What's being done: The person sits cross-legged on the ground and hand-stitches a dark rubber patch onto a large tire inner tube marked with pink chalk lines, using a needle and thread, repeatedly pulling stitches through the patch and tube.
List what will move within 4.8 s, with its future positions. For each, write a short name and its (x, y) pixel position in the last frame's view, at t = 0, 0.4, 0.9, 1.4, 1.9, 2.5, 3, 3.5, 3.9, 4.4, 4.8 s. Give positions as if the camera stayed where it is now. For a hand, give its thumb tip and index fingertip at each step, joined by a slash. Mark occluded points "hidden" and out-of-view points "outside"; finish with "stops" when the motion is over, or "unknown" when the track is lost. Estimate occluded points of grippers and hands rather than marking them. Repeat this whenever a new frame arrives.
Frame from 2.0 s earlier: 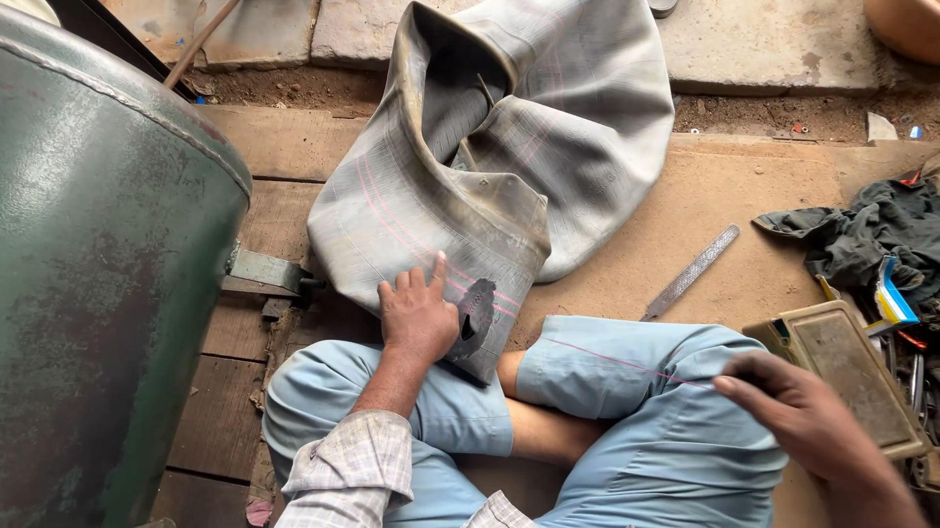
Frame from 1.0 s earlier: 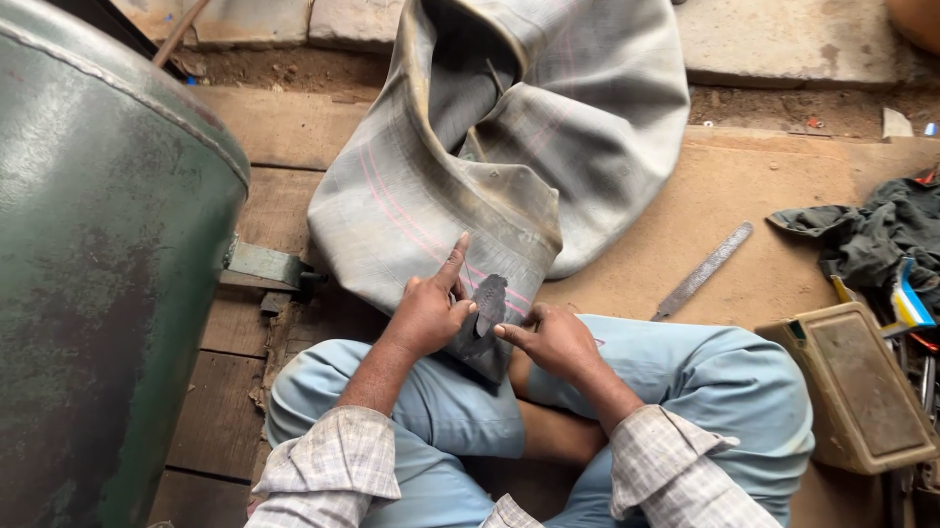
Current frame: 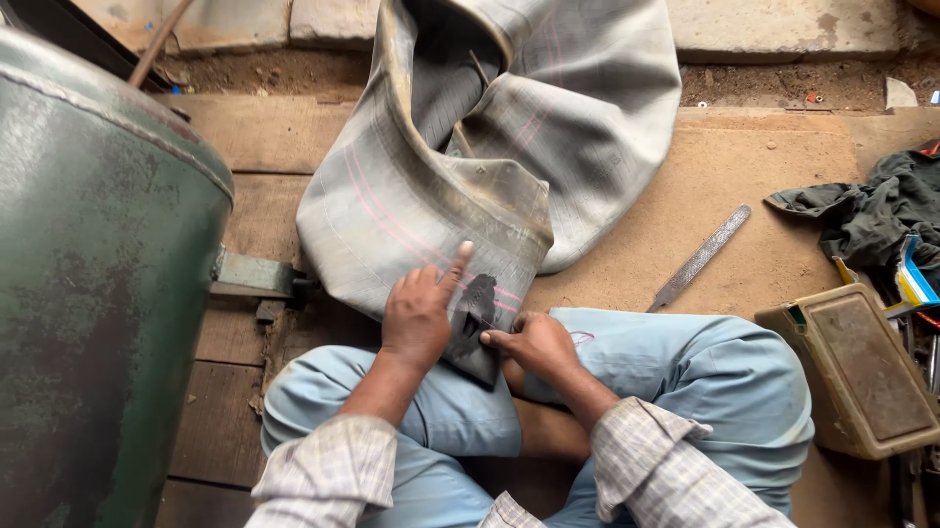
grey tire inner tube with dark patch: (485, 173) (484, 175) (482, 171) (486, 169) (478, 174) (475, 176) (490, 178) (490, 175) (487, 179) (475, 184) (455, 203)
needle with pink thread: (486, 327) (478, 322) (485, 320) (484, 314) (450, 292) (457, 301) (449, 310) (467, 324) (464, 329) (616, 283) (697, 268)
left hand: (437, 290)/(469, 245) (458, 275)/(442, 241) (458, 278)/(461, 233) (454, 284)/(473, 244) (435, 292)/(448, 289) (452, 307)/(465, 287) (455, 309)/(452, 295) (473, 325)/(472, 339) (467, 330)/(466, 343) (469, 330)/(467, 344) (467, 344)/(462, 351)
right hand: (485, 338)/(517, 342) (480, 338)/(513, 349) (483, 331)/(512, 339) (486, 331)/(514, 339) (514, 302)/(506, 312) (531, 313)/(546, 297) (596, 312)/(616, 300) (596, 317)/(623, 312) (597, 319)/(629, 307) (617, 251)/(616, 259) (703, 256)/(671, 258)

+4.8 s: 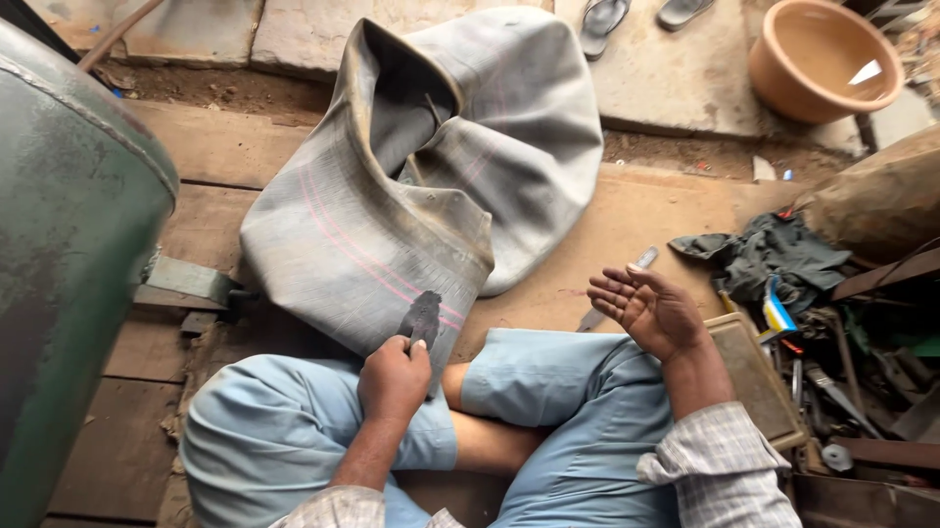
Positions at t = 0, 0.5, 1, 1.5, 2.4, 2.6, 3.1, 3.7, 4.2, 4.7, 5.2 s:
grey tire inner tube with dark patch: (429, 197) (407, 211) (407, 211) (407, 211) (407, 211) (407, 211) (401, 206) (382, 203) (391, 199) stops
needle with pink thread: (629, 282) (681, 325) (696, 345) (660, 337) (859, 291) (729, 299) (437, 318) (412, 331) (424, 333) (431, 332) (420, 327)
left hand: (421, 341)/(414, 349) (438, 335)/(412, 316) (580, 325)/(586, 336) (513, 317)/(532, 320) (510, 381)/(508, 361) (432, 368)/(421, 324) (398, 331)/(390, 341) (380, 318)/(392, 331) stops
right hand: (634, 271)/(608, 273) (697, 327)/(659, 294) (706, 357)/(655, 295) (697, 311)/(659, 294) outside/(931, 276) (845, 271)/(816, 278) (446, 322)/(442, 316) (430, 318)/(416, 320) (433, 339)/(430, 331) (439, 333)/(435, 333) (428, 321)/(423, 319)

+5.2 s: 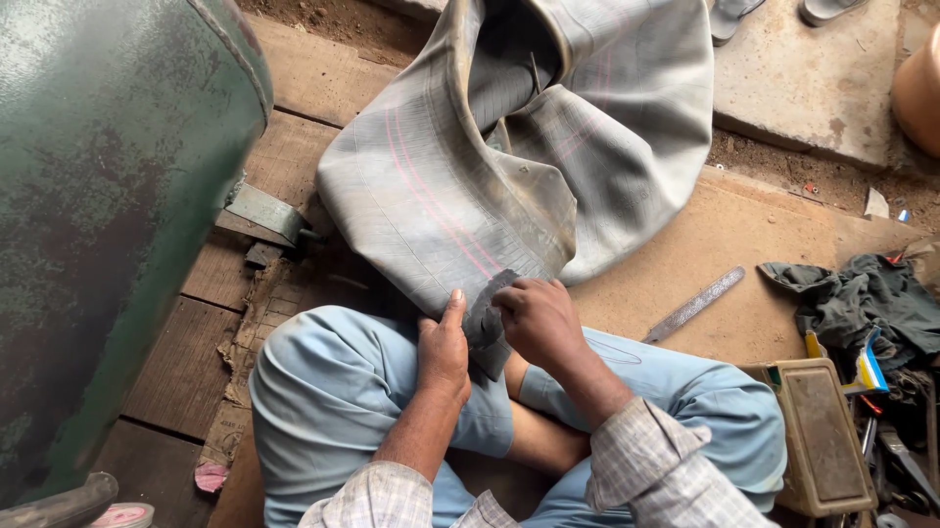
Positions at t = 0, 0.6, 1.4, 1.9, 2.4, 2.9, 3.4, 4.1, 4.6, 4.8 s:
left hand: (456, 292)/(452, 306) (477, 296)/(456, 297) (476, 302)/(463, 298) (477, 303)/(465, 297) (478, 304)/(461, 297) (487, 313)/(468, 294) (484, 316)/(466, 304) (485, 317)/(462, 293) (491, 323)/(470, 294) (489, 325)/(466, 294)
right hand: (502, 305)/(496, 301) (501, 320)/(500, 318) (495, 319)/(491, 320) (496, 319)/(491, 320) (492, 316)/(489, 317) (503, 323)/(501, 324) (503, 328)/(507, 326) stops

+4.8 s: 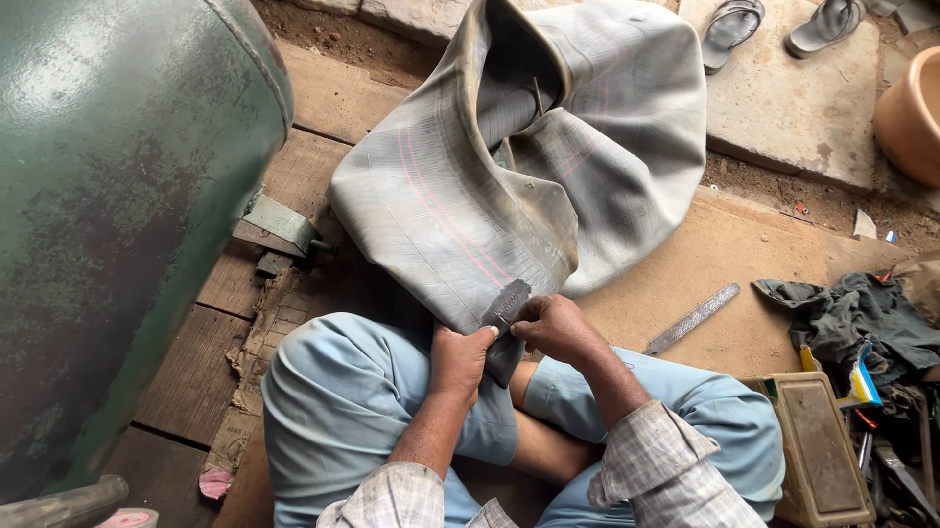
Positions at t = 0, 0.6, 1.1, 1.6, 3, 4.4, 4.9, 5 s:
needle with pink thread: (504, 321) (495, 322) (492, 306) (490, 279) (488, 315) stops
left hand: (496, 328)/(473, 300) (495, 327)/(482, 308) (494, 330)/(491, 317) (493, 334)/(490, 323) (482, 293)/(483, 300) stops
right hand: (514, 330)/(515, 330) (504, 323)/(511, 319) (493, 309)/(498, 306) (477, 274)/(486, 272) (503, 316)/(504, 311) (538, 465)/(541, 461) outside (580, 513)/(573, 506)

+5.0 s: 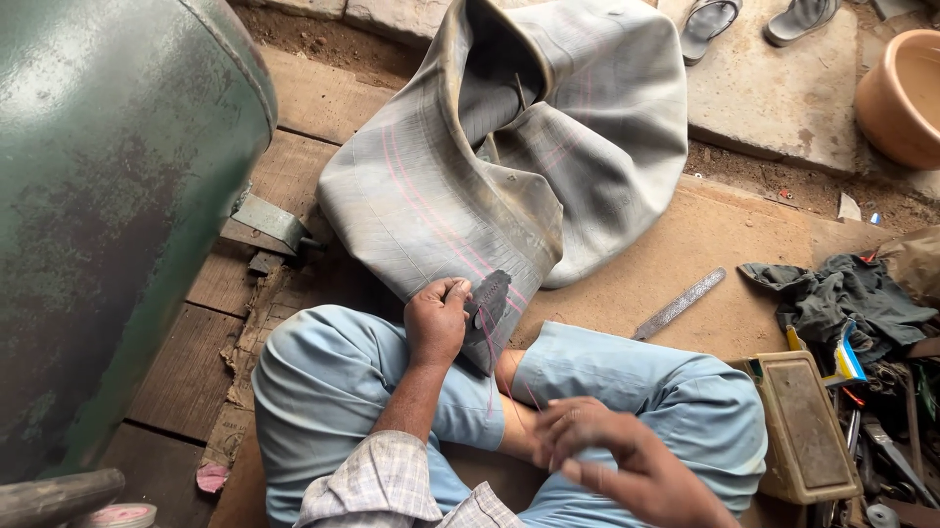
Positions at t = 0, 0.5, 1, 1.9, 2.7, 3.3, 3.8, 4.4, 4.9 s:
grey tire inner tube with dark patch: (496, 176) (507, 173) (507, 173) (507, 173) (507, 173) (518, 169) (533, 165) (550, 165) (549, 165)
needle with pink thread: (476, 305) (399, 277) (278, 233) (352, 287) (363, 296) (474, 298) (424, 266) (490, 303) (483, 308)
left hand: (466, 284)/(470, 287) (382, 253)/(388, 260) (295, 215)/(304, 226) (352, 232)/(356, 242) (367, 245)/(367, 253) (477, 301)/(465, 297) (447, 281)/(419, 260) (489, 301)/(412, 278) (477, 304)/(444, 302)
right hand: (563, 485)/(557, 479) (552, 413)/(550, 410) (537, 353)/(539, 336) (553, 326)/(541, 327) (534, 305)/(526, 304) (506, 295)/(497, 300) stops

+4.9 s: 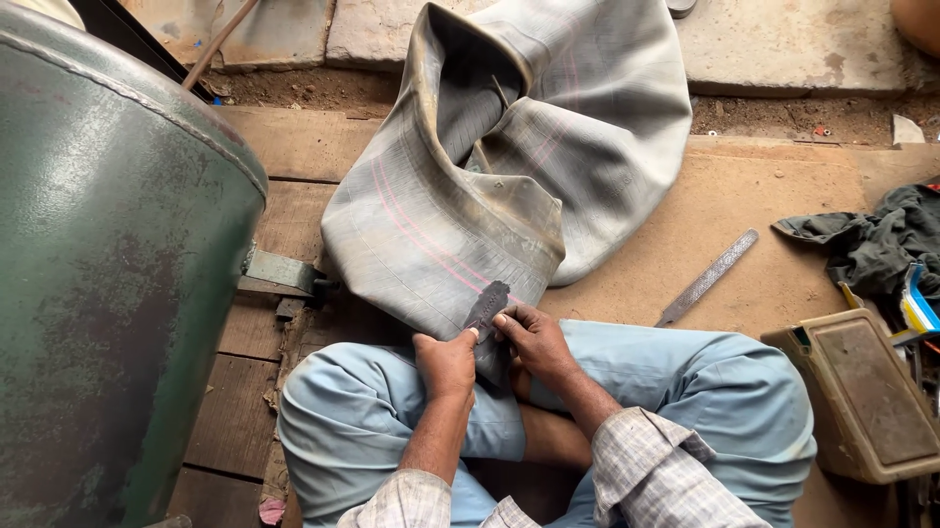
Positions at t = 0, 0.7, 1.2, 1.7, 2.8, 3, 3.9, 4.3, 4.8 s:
needle with pink thread: (482, 330) (477, 327) (435, 354) (260, 264) (221, 264) (284, 272) (388, 261) (405, 213) (527, 178)
left hand: (474, 328)/(443, 331) (470, 335)/(447, 342) (429, 368)/(421, 361) (216, 259)/(214, 266) (178, 120)/(230, 128) (193, 127)/(294, 150) (329, 208)/(386, 202) (374, 266)/(419, 235) (426, 293)/(435, 290)
right hand: (497, 317)/(494, 325) (512, 312)/(503, 309) (561, 284)/(560, 276) (518, 312)/(517, 304) (502, 266)/(499, 251) (440, 268)/(430, 250) (434, 260)/(426, 246) (435, 220)/(431, 198) (579, 156)/(584, 168)

